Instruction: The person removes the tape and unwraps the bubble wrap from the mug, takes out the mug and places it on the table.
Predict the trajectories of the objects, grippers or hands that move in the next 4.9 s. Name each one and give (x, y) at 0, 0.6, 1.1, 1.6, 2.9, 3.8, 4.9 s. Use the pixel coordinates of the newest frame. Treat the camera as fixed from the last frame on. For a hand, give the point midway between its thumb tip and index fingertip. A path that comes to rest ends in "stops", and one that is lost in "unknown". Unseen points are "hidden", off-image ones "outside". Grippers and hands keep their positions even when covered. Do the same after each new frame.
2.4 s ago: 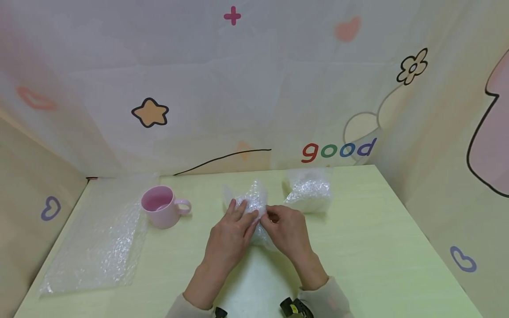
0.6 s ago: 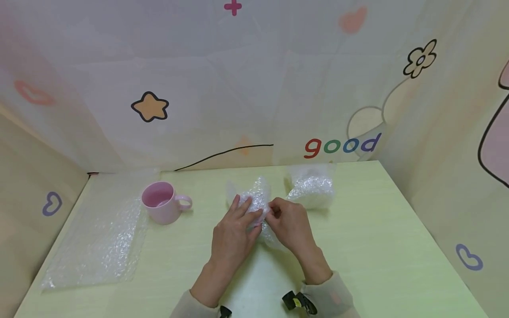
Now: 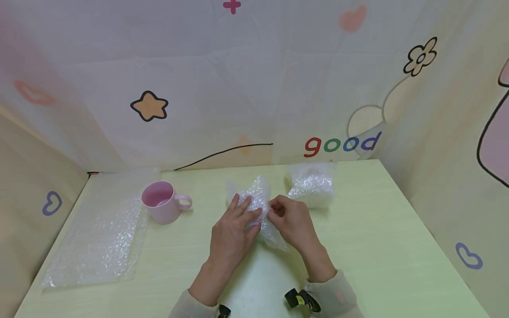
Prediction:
left hand: (263, 213) (263, 213) (263, 213) (263, 213) (262, 212) (263, 213) (270, 204)

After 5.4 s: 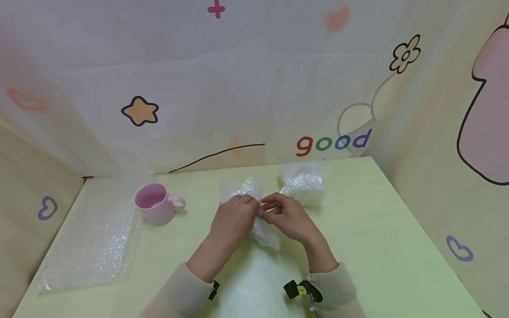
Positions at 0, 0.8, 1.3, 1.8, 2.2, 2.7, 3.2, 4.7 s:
left hand: (258, 205) (255, 203) (256, 201) (255, 204) (254, 202) (254, 201) (251, 197) (255, 197)

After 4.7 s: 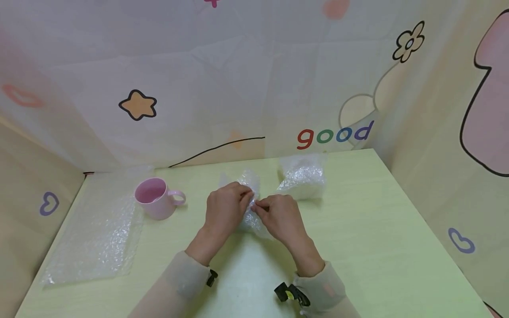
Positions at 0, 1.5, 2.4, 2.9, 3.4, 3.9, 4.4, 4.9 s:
bubble-wrapped blue mug: (248, 205) (243, 205) (238, 207) stops
left hand: (255, 191) (242, 196) (245, 200) stops

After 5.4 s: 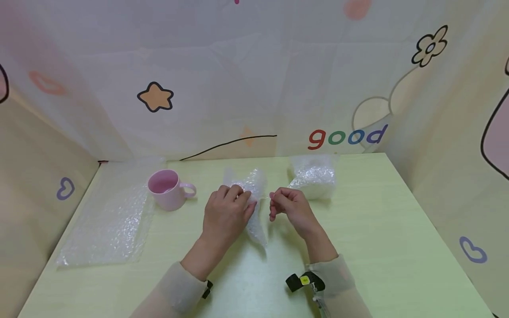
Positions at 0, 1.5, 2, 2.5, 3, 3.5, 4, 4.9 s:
left hand: (255, 197) (254, 192) (252, 189) (244, 188) (232, 189) (219, 192) (208, 195) (190, 200)
right hand: (273, 197) (250, 198) stops

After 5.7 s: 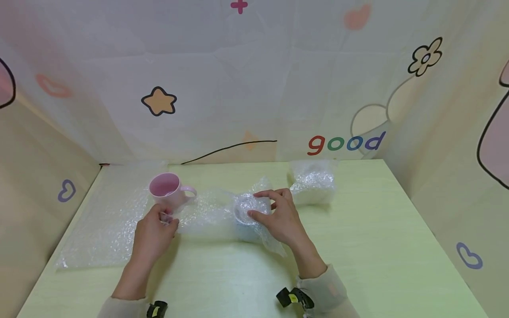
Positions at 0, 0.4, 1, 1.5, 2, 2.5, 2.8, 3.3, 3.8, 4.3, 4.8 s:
left hand: (181, 213) (181, 216) (181, 220) (180, 213) (206, 205) (229, 210) (230, 214) (234, 208) (234, 208) (235, 210) (232, 216)
right hand: (254, 202) (254, 202) (254, 202) (255, 202) (254, 202) (255, 202) (255, 202) (255, 204) (253, 206) (251, 209) (250, 215)

